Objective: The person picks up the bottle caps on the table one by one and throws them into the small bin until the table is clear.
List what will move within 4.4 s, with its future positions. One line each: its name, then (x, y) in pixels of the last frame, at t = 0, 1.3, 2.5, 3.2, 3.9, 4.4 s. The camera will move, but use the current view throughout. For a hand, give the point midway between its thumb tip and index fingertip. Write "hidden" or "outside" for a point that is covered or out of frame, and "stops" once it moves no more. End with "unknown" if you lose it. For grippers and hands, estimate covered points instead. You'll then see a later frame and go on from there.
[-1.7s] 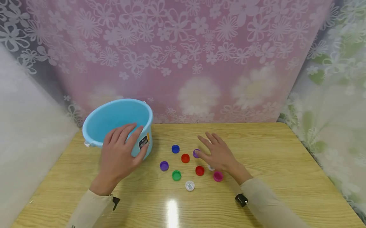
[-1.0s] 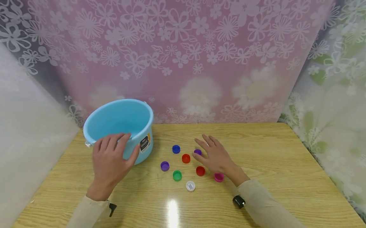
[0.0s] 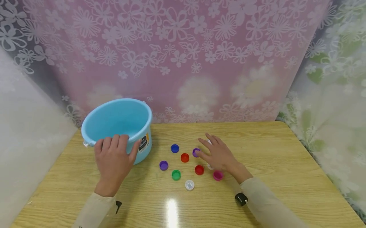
white bottle cap: (209, 142) (210, 143) (211, 144) (200, 130) (175, 119) (158, 114)
right hand: (202, 145) (210, 142) (212, 144) (200, 130) (175, 119) (159, 113)

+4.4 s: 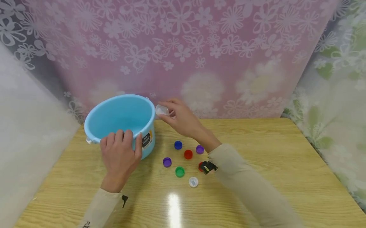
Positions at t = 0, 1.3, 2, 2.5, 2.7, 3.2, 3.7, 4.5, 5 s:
white bottle cap: (162, 111) (143, 118) (144, 118) hidden hidden hidden hidden hidden hidden
right hand: (163, 110) (144, 118) (144, 118) (146, 118) (147, 120) (178, 119) (211, 127) (223, 147) (224, 149)

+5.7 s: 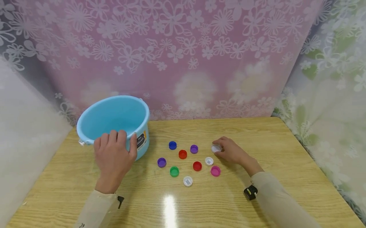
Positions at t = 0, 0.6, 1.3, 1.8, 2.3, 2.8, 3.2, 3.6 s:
white bottle cap: (217, 148) (216, 146) (210, 131) (201, 123) (187, 121) (175, 114) (160, 107) (142, 109)
right hand: (218, 148) (217, 145) (211, 130) (203, 122) (190, 120) (177, 113) (161, 107) (145, 109)

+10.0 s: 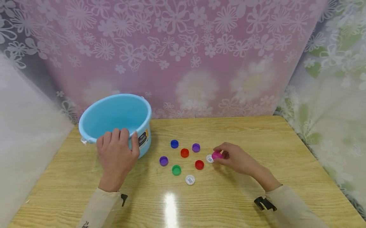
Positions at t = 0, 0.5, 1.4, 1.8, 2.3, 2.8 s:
pink bottle cap: (217, 156) (204, 139) (182, 108) (165, 107) (149, 109) (143, 112)
right hand: (218, 156) (206, 138) (184, 108) (166, 107) (150, 108) (144, 111)

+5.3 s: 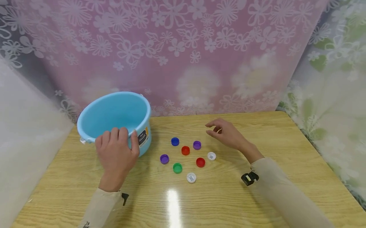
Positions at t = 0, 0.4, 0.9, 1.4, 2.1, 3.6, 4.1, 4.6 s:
white bottle cap with printed code: (212, 156) (212, 156) (211, 156) (212, 156) hidden (214, 140) (208, 128) (194, 117)
right hand: (210, 130) (214, 143) (214, 156) (214, 158) unknown

